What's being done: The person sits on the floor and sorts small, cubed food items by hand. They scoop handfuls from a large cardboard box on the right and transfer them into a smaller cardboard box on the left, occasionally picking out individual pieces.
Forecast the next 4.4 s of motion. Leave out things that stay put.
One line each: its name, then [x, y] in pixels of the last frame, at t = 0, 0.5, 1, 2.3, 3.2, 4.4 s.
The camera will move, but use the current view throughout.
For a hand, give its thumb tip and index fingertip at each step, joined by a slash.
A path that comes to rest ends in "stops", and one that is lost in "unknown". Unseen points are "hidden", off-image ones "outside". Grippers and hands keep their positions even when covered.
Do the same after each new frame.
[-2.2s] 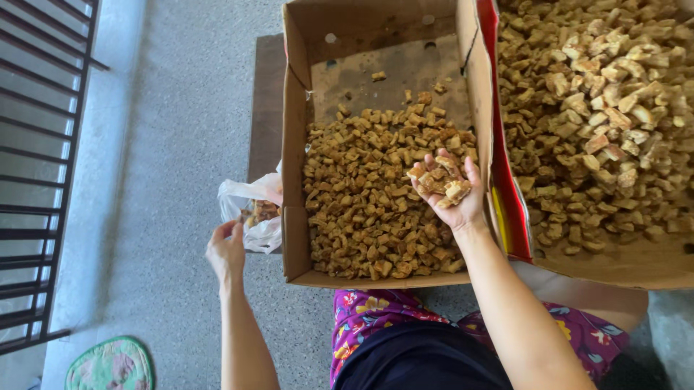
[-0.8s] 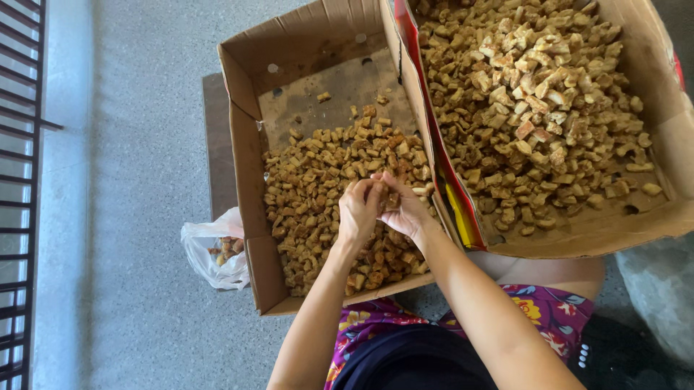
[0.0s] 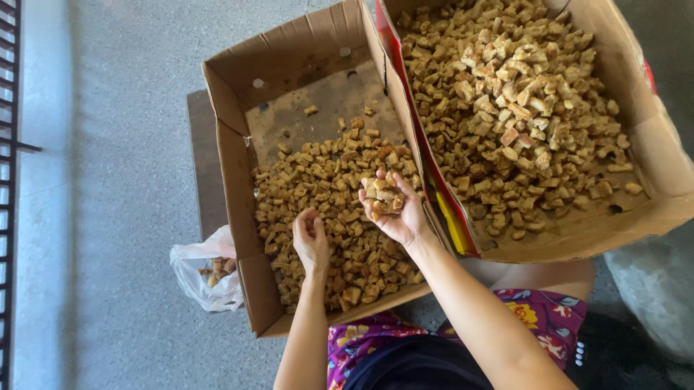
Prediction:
handful of golden food cubes: [383, 195] [496, 46] hidden hidden hidden hidden
handful of golden food cubes: hidden hidden hidden hidden [380, 201] [392, 194]
left hand: [314, 215]/[311, 206] [317, 216]/[311, 206] [301, 189]/[274, 178] [343, 239]/[336, 214] [353, 190]/[356, 178] [326, 224]/[319, 215]
right hand: [395, 173]/[380, 176] [535, 17]/[505, 27] [410, 150]/[408, 155] [395, 178]/[393, 179] [397, 177]/[369, 172] [403, 173]/[389, 168]

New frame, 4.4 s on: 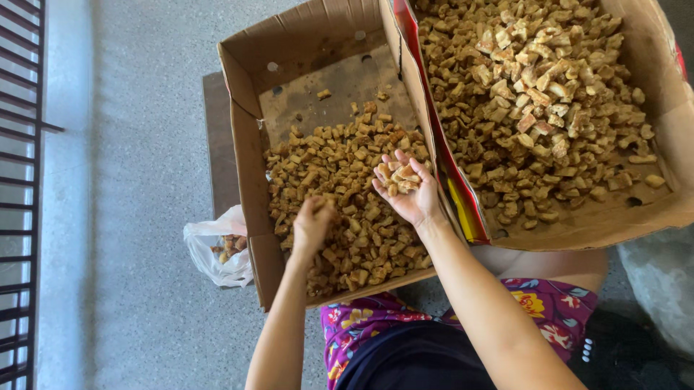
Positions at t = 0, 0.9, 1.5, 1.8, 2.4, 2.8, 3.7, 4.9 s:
handful of golden food cubes: [400, 179] [397, 189] [389, 193] [393, 191] [390, 189] [395, 192] [401, 182] hidden
left hand: [332, 207]/[326, 198] [372, 173]/[388, 152] [363, 175]/[362, 170] [319, 231]/[292, 215] [323, 236]/[320, 218] [373, 185]/[384, 160] [329, 209]/[321, 198] [396, 209]/[399, 180]
right hand: [412, 158]/[399, 152] [416, 162]/[388, 159] [403, 165]/[382, 164] [405, 165]/[389, 161] [404, 164]/[386, 158] [409, 165]/[384, 157] [412, 159]/[397, 152] [400, 154]/[394, 157]

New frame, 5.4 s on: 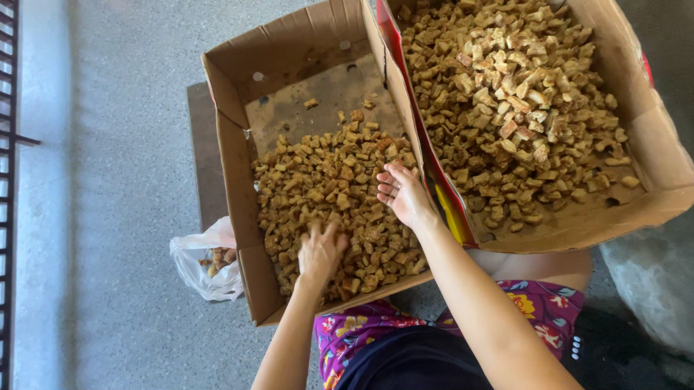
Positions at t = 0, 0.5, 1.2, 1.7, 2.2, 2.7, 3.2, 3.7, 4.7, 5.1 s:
left hand: [351, 241]/[339, 219] [363, 215]/[358, 198] [362, 172]/[365, 161] [359, 192]/[359, 180] [338, 185]/[348, 188] [342, 187]/[344, 185] [356, 204]/[348, 185] [357, 254]/[348, 226] [357, 262]/[330, 225] [362, 262]/[361, 230]
right hand: [393, 166]/[390, 169] [399, 169]/[385, 172] [397, 167]/[373, 168] [382, 179]/[373, 168] [384, 174]/[376, 169] [404, 164]/[372, 169] [402, 168]/[380, 163] [405, 164]/[381, 161] [406, 165]/[382, 165] [416, 164]/[386, 166]

